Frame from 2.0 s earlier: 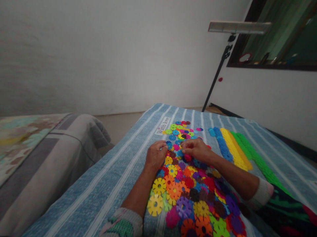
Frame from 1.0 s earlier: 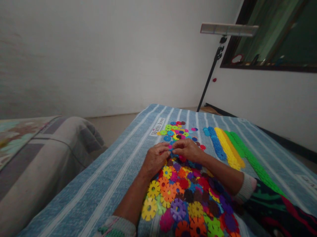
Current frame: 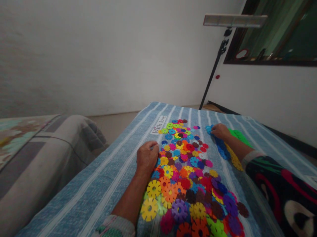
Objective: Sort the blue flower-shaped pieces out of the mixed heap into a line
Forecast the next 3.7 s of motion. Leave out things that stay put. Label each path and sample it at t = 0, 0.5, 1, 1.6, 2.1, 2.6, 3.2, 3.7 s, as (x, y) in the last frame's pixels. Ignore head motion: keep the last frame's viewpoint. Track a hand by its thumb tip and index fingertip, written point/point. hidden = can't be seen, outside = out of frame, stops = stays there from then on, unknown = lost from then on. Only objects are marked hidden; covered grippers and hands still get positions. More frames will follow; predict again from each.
right hand: (213, 132)/(211, 132) (211, 133)/(208, 131) (185, 146)/(182, 145) (171, 163)/(171, 163) (177, 147)/(181, 150) (179, 153)/(181, 156) (181, 154)/(181, 154) (179, 157)/(179, 158)

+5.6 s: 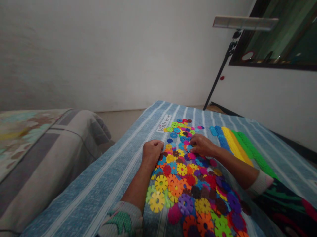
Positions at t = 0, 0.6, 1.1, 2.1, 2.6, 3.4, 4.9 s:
blue flower-shaped piece: (190, 147) (205, 134) (209, 133) (214, 132) hidden hidden hidden
left hand: (163, 144)/(164, 146) (164, 143)/(164, 146) (164, 144)/(164, 146) (164, 144)/(165, 146) (163, 142)/(163, 144) (153, 140)/(154, 140) (159, 141)/(159, 142)
right hand: (192, 150)/(195, 149) (207, 135)/(207, 135) unknown

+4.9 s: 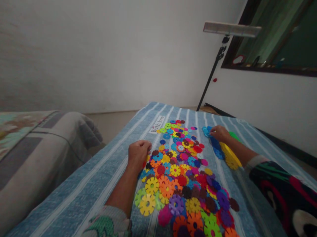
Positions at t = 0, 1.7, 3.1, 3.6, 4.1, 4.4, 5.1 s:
right hand: (211, 134)/(209, 134) (153, 181)/(157, 175) (166, 173)/(169, 175) (210, 133)/(209, 135) (211, 135)/(209, 136) (210, 136)/(209, 135) (184, 178)/(187, 179)

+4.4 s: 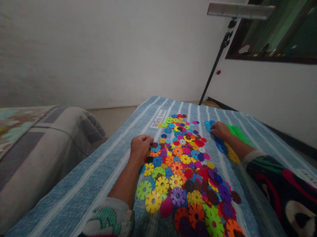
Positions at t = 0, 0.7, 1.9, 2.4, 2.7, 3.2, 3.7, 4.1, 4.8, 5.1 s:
left hand: (153, 138)/(153, 139) (153, 139)/(153, 140) (175, 171)/(176, 170) (172, 163)/(171, 163) (173, 163)/(171, 163) (181, 164)/(177, 164) (191, 178)/(190, 177) (185, 177)/(182, 175) (185, 176)/(185, 178) (185, 177)/(186, 179)
right hand: (212, 130)/(211, 129) (185, 171)/(188, 172) (220, 178)/(216, 179) (221, 179)/(215, 178) (221, 178)/(216, 178) (220, 178)/(215, 175) (197, 180)/(195, 175) (197, 183)/(194, 176) (199, 181)/(192, 173) (198, 185)/(193, 179)

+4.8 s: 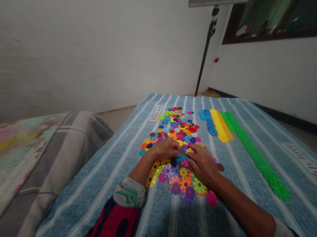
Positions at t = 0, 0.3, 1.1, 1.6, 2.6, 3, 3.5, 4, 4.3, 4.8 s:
blue flower-shaped piece: (182, 157) (182, 157) (182, 157) (190, 154) (200, 126) (201, 117) (202, 117) hidden hidden hidden
left hand: (177, 156)/(177, 157) (177, 157)/(178, 158) (178, 156)/(181, 157) (188, 155)/(192, 154) (180, 141)/(182, 144) (168, 132)/(170, 135) (165, 131)/(167, 135) (158, 130)/(158, 133) (156, 132)/(156, 133) (151, 131)/(151, 132)
right hand: (189, 159)/(184, 154) (188, 162)/(185, 158) (191, 155)/(191, 159) (191, 153)/(190, 157) (202, 126)/(202, 128) (203, 116)/(203, 117) (204, 117)/(206, 119) (190, 138)/(190, 141) (180, 159)/(181, 159) (179, 160)/(180, 165)

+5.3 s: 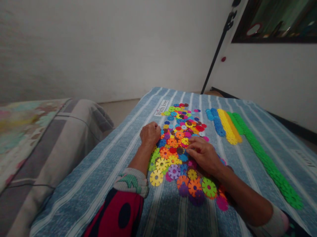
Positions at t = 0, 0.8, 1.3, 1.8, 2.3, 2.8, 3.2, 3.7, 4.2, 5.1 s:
blue flower-shaped piece: (184, 157) (183, 158) (185, 160) (213, 120) (210, 117) stops
left hand: (158, 127)/(158, 128) (158, 127)/(158, 128) (158, 126)/(158, 128) (157, 126)/(157, 128) (157, 126)/(157, 129) (157, 126)/(157, 129) (157, 126)/(157, 129) (158, 127)/(158, 128) (159, 126)/(159, 128) (194, 152)/(194, 150)
right hand: (188, 149)/(186, 153) (183, 161)/(183, 158) (181, 164)/(187, 163) (210, 119)/(213, 119) (209, 118)/(211, 118) (210, 119)/(211, 117) (211, 119)/(209, 117) (193, 153)/(194, 153) (206, 161)/(202, 146) (206, 159)/(206, 147)

